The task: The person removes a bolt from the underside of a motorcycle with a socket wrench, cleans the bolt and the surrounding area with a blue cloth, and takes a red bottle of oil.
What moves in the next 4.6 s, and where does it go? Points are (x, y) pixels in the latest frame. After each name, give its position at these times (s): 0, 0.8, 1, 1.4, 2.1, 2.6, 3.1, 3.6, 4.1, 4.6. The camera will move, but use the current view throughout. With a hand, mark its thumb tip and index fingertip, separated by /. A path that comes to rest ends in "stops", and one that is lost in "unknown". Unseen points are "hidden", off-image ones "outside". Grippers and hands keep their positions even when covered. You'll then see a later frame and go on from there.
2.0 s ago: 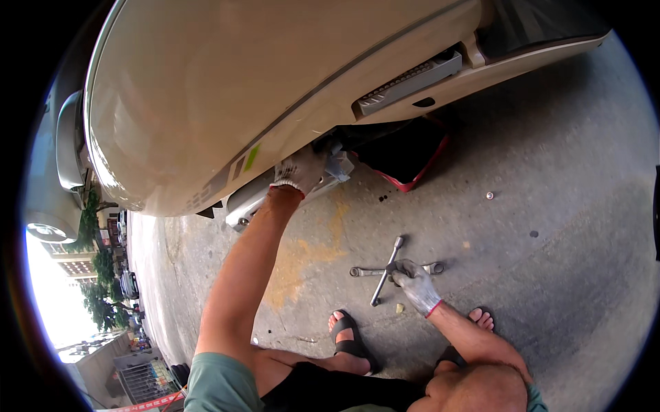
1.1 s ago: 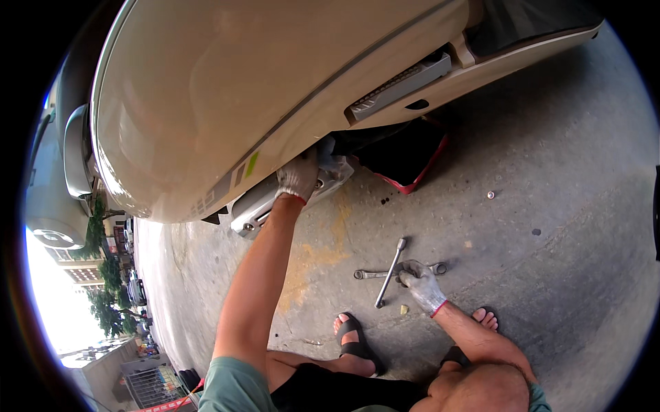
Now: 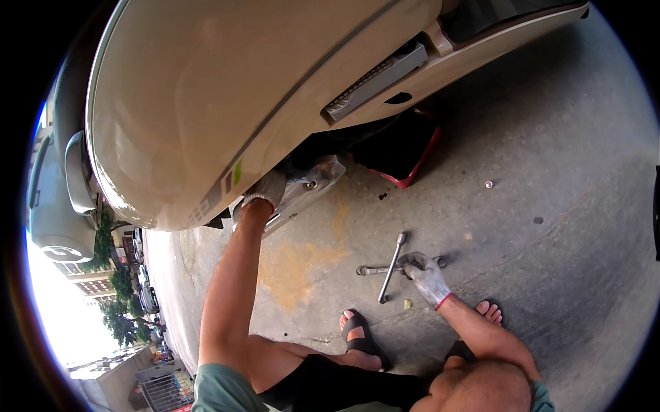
blue cloth: hidden (327, 169) (332, 169) (321, 175) (381, 199) (334, 166) (367, 153) (406, 229) (406, 261) (415, 251)
left hand: (285, 153)/(274, 140) (313, 145)/(302, 135) (318, 143)/(305, 139) (311, 152)/(297, 140) (332, 193)/(339, 196) (311, 151)/(317, 142) (325, 152)/(328, 142) (325, 134)/(323, 124) (317, 142)/(309, 134) (401, 234)/(397, 223)
right hand: (403, 266)/(400, 264) (399, 265)/(394, 264) (397, 267)/(393, 267) (402, 262)/(398, 257) (388, 207)/(382, 188) (328, 164)/(325, 147) (369, 155)/(370, 147) (412, 234)/(412, 221) (416, 263)/(414, 256) (424, 249)/(419, 242)

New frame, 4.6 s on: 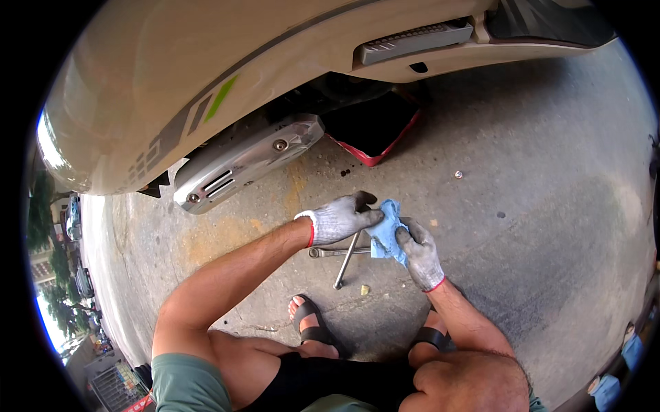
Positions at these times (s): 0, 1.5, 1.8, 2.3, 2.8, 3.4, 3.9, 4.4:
blue cloth: (388, 232) (394, 213) (402, 222) (399, 226) (390, 239) stops
left hand: (379, 212)/(368, 200) (394, 224)/(388, 222) (394, 245)/(387, 247) (298, 109)/(279, 90) (301, 97)/(288, 87) (303, 101)/(292, 91) stops
right hand: (397, 231)/(390, 223) (403, 224)/(405, 193) (409, 219)/(404, 208) (400, 235)/(406, 227) (387, 246)/(392, 233) stops

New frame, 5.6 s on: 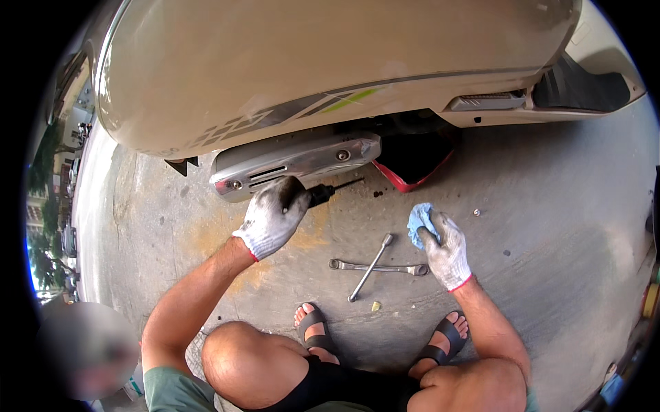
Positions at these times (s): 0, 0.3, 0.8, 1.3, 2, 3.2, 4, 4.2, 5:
blue cloth: (421, 222) (396, 144) (384, 125) (385, 122) (386, 120) (385, 119) (397, 146) (396, 151) (389, 131)
black oil dipstick cap: (326, 192) (326, 234) (332, 242) (330, 240) (332, 243) stops
left hand: (304, 195)/(297, 194) (304, 237)/(303, 240) (314, 243)/(316, 249) (313, 242)/(314, 248) (314, 245)/(317, 249) (322, 245)/(326, 248) (318, 245)/(319, 251) stops
right hand: (423, 231)/(423, 214) (403, 160)/(399, 141) (388, 129)/(387, 114) (398, 138)/(396, 123) (402, 137)/(390, 116) (404, 140)/(390, 121) (399, 141)/(398, 126) (401, 139)/(400, 127) (391, 127)/(388, 110)

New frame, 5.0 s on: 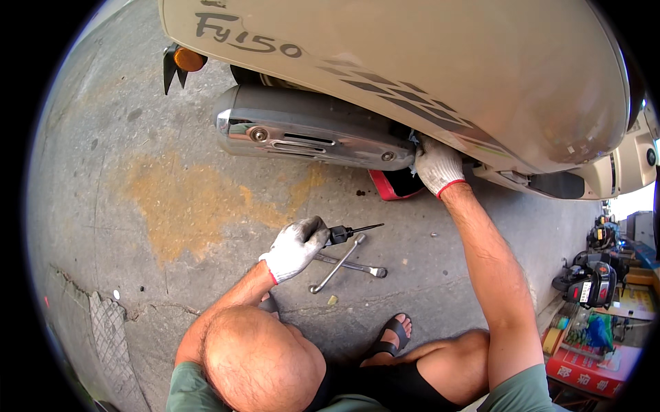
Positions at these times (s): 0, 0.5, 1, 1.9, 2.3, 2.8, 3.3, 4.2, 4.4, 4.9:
blue cloth: (415, 147) (422, 174) (414, 140) (433, 243) (424, 257) (426, 257) (397, 261) (388, 272) (386, 277) (419, 260)
black oil dipstick cap: (343, 234) (347, 235) (345, 236) (355, 215) (397, 244) (391, 251) (392, 261) (392, 263) (399, 270) (389, 258)
left hand: (325, 232)/(318, 238) (328, 232)/(321, 238) (328, 234)/(322, 239) (344, 209)/(332, 207) (399, 234)/(380, 235) (395, 243)/(379, 247) (404, 257)/(389, 262) (401, 259)/(382, 259) (402, 261)/(393, 256) (393, 242)/(374, 248)
right hand: (420, 146)/(421, 129) (432, 172)/(434, 155) (420, 171)/(415, 152) (450, 255)/(442, 238) (430, 271)/(430, 254) (424, 271)/(434, 256) (394, 275)/(398, 260) (397, 266)/(383, 270) (400, 258)/(379, 265) (427, 261)/(416, 253)

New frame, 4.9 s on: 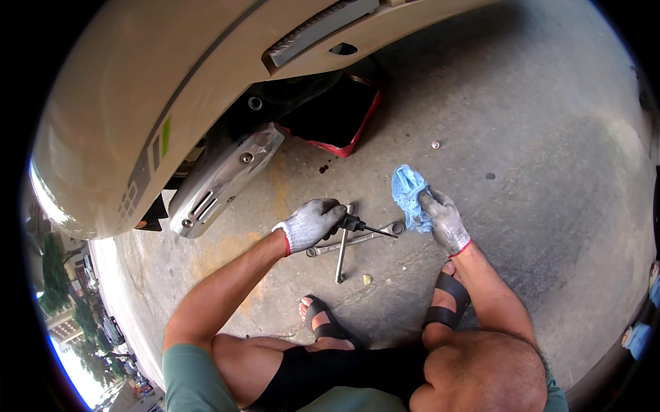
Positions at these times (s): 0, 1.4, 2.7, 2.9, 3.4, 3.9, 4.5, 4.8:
blue cloth: (411, 197) (362, 214) (376, 241) (380, 238) (414, 204) (376, 241) (395, 244) (397, 215)
black oil dipstick cap: (357, 224) (349, 225) (362, 222) (363, 222) (350, 216) (357, 227) (345, 210) (346, 221)
left hand: (344, 208)/(335, 224) (349, 212)/(345, 232) (359, 206)/(345, 227) (360, 204)/(352, 231) (338, 208)/(332, 217) (350, 217)/(345, 222) (330, 201)/(327, 204) (333, 208)/(328, 218)
right hand: (418, 194)/(409, 189) (372, 236)/(374, 213) (377, 224)/(368, 226) (375, 221)/(368, 224) (416, 197)/(411, 193) (369, 216)/(369, 220) (388, 234)/(391, 231) (394, 218)/(399, 207)

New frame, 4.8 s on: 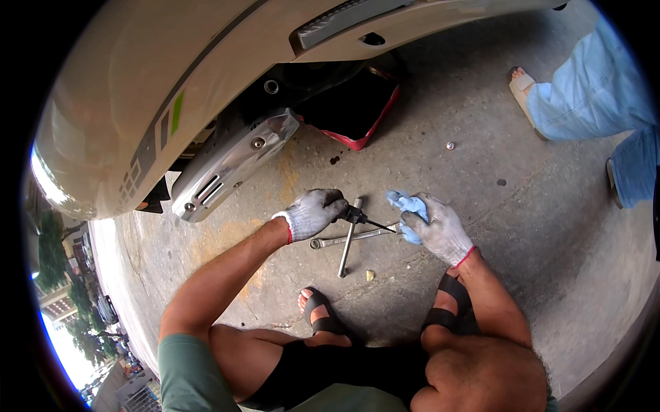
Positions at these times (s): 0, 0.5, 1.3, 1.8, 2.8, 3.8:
blue cloth: (409, 213) (386, 234) (374, 204) (407, 195) (378, 224) (409, 208)
black oil dipstick cap: (357, 215) (368, 199) (362, 208) (380, 216) (361, 224) (373, 223)
left hand: (344, 201)/(338, 210) (356, 196)/(354, 197) (370, 225)/(361, 211) (381, 229)/(374, 212) (372, 239)/(359, 224) (367, 231)/(365, 216)
right hand: (406, 217)/(412, 206) (383, 227)/(387, 219) (372, 217)/(371, 197) (410, 190)/(405, 181) (378, 226)/(381, 210) (412, 199)/(409, 192)

